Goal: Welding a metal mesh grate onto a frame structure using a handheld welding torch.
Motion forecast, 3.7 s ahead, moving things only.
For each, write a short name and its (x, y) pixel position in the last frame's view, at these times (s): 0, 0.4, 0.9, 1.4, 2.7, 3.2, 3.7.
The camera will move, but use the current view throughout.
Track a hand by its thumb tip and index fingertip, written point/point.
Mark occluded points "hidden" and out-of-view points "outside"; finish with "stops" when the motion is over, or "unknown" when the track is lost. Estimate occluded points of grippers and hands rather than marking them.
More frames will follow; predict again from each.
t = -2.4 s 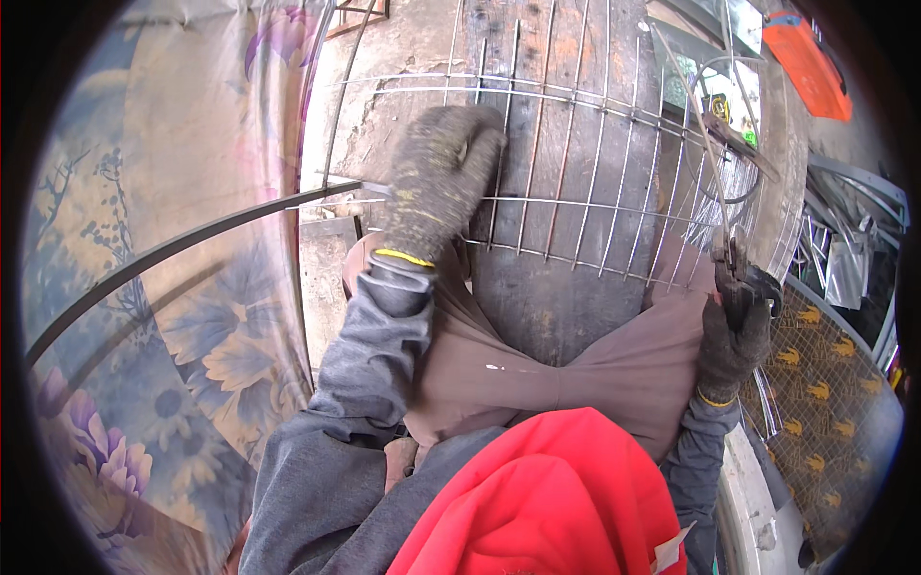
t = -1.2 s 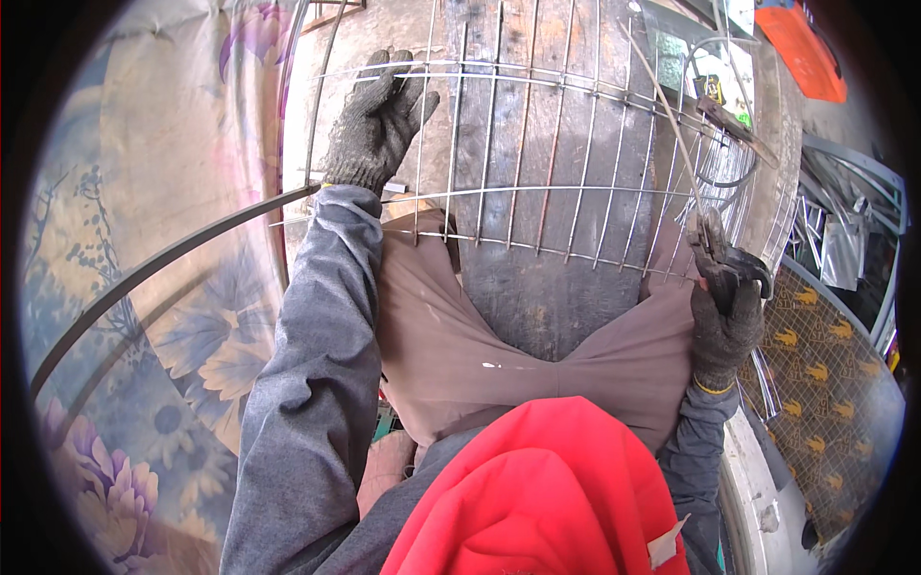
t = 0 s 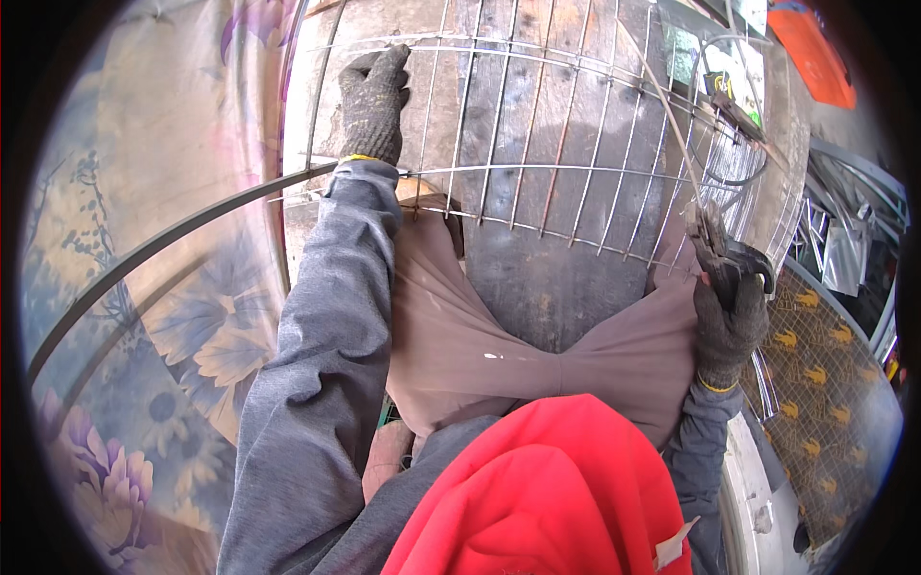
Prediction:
wire mesh grate: (530, 122) (557, 124) stops
welding electrode holder with rod: (718, 256) (713, 254) (711, 255) (698, 257) (655, 269) (650, 257) (659, 256)
left hand: (394, 51)/(385, 53) (405, 62)/(399, 37) (405, 57)/(396, 40) stops
right hand: (699, 278)/(727, 262) (699, 281)/(730, 259) (687, 281)/(724, 262) (695, 279)/(717, 259) (665, 293)/(686, 259) (663, 290)/(682, 256) (665, 289)/(691, 249)

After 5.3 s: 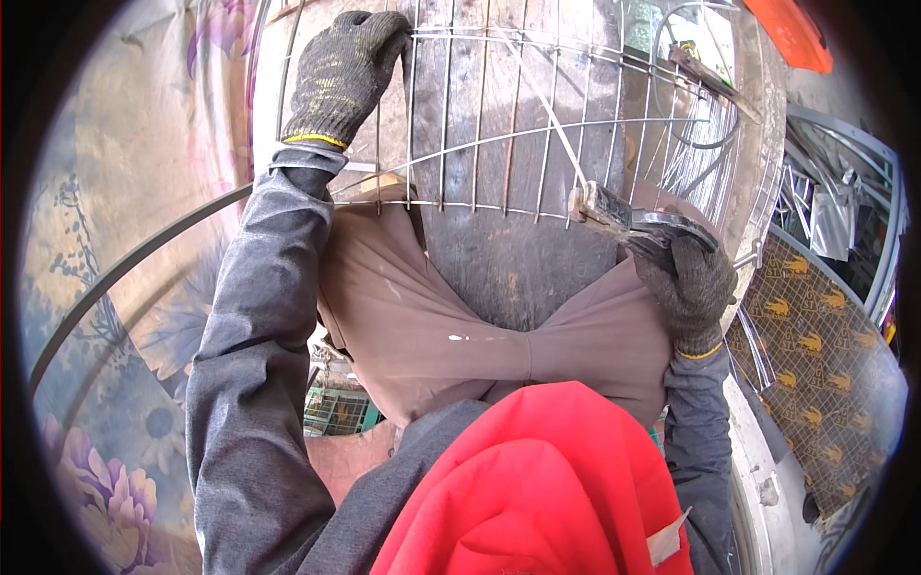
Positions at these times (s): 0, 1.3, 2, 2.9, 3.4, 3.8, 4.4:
left hand: (405, 34)/(398, 30) (401, 31)/(395, 32) (397, 37)/(392, 27) (400, 33)/(392, 31) (395, 36)/(392, 28) (397, 36)/(389, 28) (377, 47)/(363, 37)

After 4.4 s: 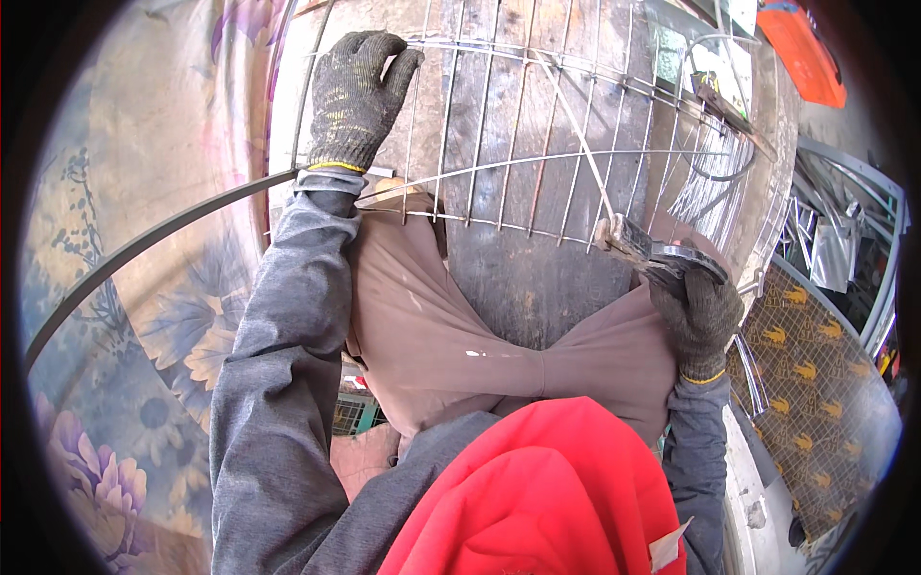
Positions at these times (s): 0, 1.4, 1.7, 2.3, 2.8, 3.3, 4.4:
welding electrode holder with rod: (643, 249) (687, 323) (705, 316) (711, 292) (709, 282) (699, 291) (720, 310)
left hand: (416, 53)/(402, 41) (402, 72)/(394, 62) (401, 77)/(389, 67) (376, 53)/(349, 35) (387, 62)/(378, 52) (396, 58)/(389, 48) (395, 73)/(387, 66)
right hand: (654, 284)/(675, 245) (672, 318)/(695, 298) (698, 307)/(710, 291) (688, 294)/(719, 278) (677, 286)/(719, 262) (673, 296)/(711, 272) (694, 297)/(715, 301)

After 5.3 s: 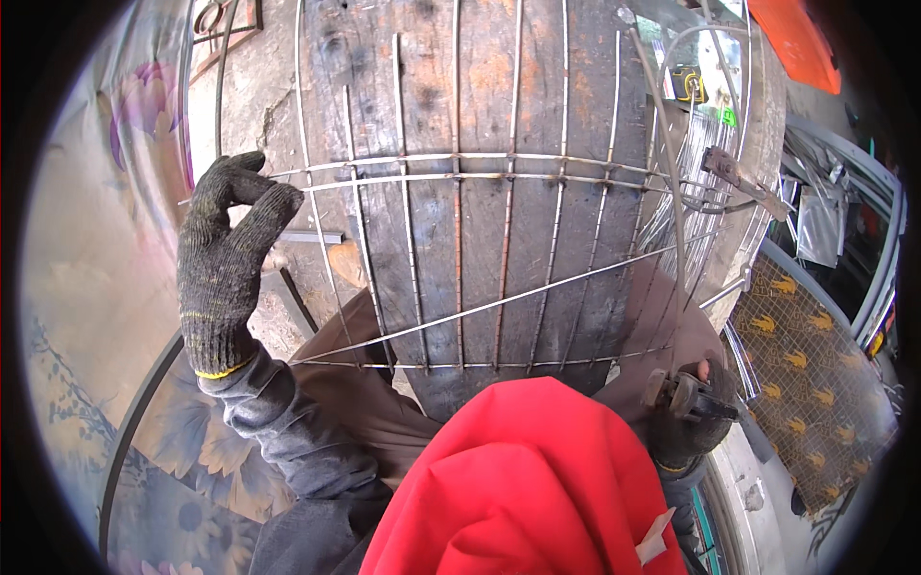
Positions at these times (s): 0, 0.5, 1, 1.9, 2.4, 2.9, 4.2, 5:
wire mesh grate: (508, 223) (503, 220) (500, 231) (494, 231) (498, 231) (500, 227) (462, 229) (462, 229)
welding electrode holder with rod: (688, 398) (582, 399) (579, 386) (574, 384) (588, 387) (580, 383) (564, 381) (567, 375)
left hand: (284, 206)/(275, 197) (290, 180)/(277, 176) (291, 181)/(265, 188) (284, 182)/(260, 181) (292, 180)/(269, 190) (277, 199)/(289, 187) (262, 193)/(245, 195) (261, 189)/(247, 192)
right hand: (661, 384)/(690, 366) (599, 395)/(603, 375) (588, 401)/(598, 369) (586, 398)/(596, 368) (592, 399)/(607, 369) (590, 398)/(600, 365) (579, 395)/(584, 361) (576, 396)/(585, 358)

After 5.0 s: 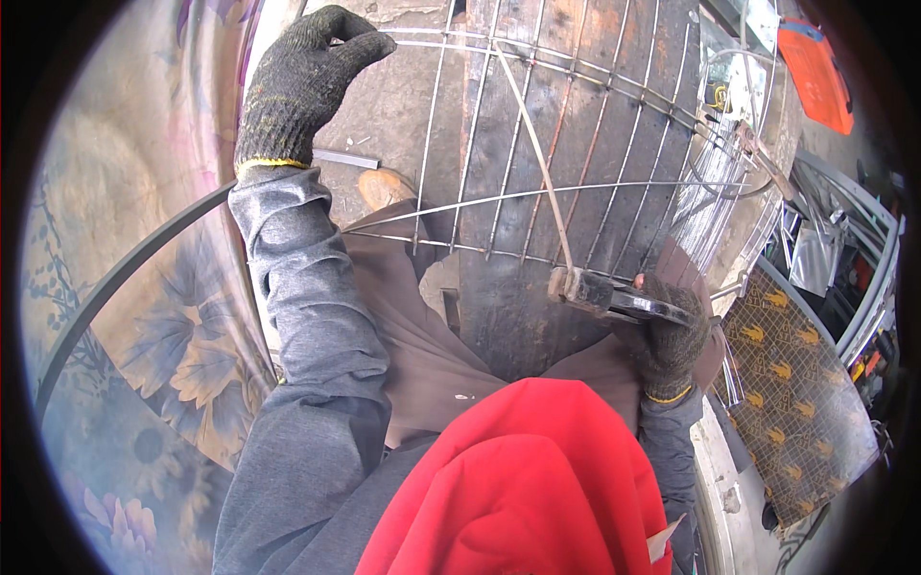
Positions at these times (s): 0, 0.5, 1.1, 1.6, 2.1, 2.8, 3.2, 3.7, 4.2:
welding electrode holder with rod: (612, 296) (611, 297) (609, 297) (607, 295) (607, 293) (611, 296) (610, 301) (590, 276) (585, 270)
right hand: (613, 324)/(635, 276) (613, 324)/(634, 277) (608, 325)/(633, 275) (607, 327)/(632, 273) (608, 324)/(631, 273) (613, 321)/(635, 277) (612, 315)/(632, 270) (599, 312)/(617, 253) (592, 308)/(612, 246)

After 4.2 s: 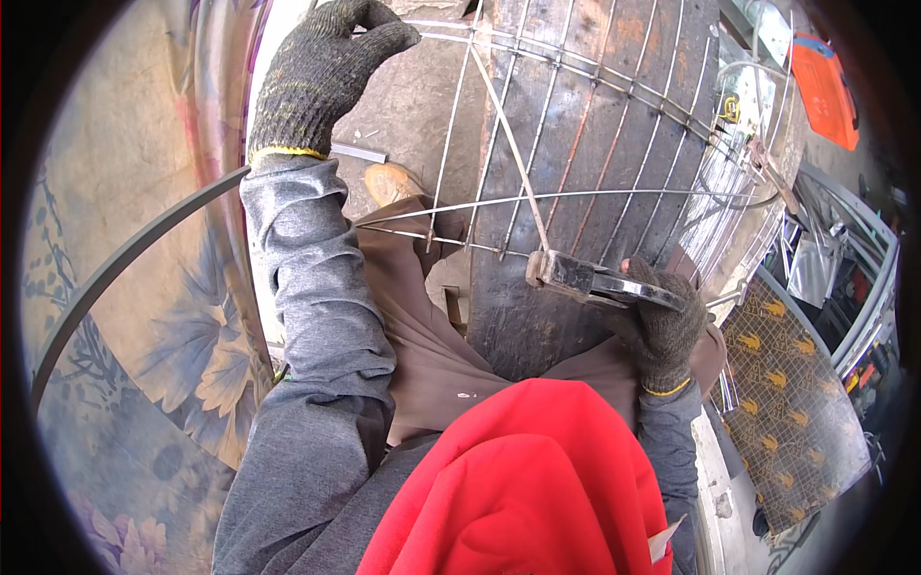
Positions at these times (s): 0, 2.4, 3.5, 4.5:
welding electrode holder with rod: (593, 280) (807, 327) (807, 319) (806, 371)
thin loose metal rod: (550, 196) (612, 173) (620, 127) (628, 113)
right hand: (598, 317)/(621, 258) (784, 320)/(790, 309) (785, 311)/(789, 298) (790, 364)/(799, 344)

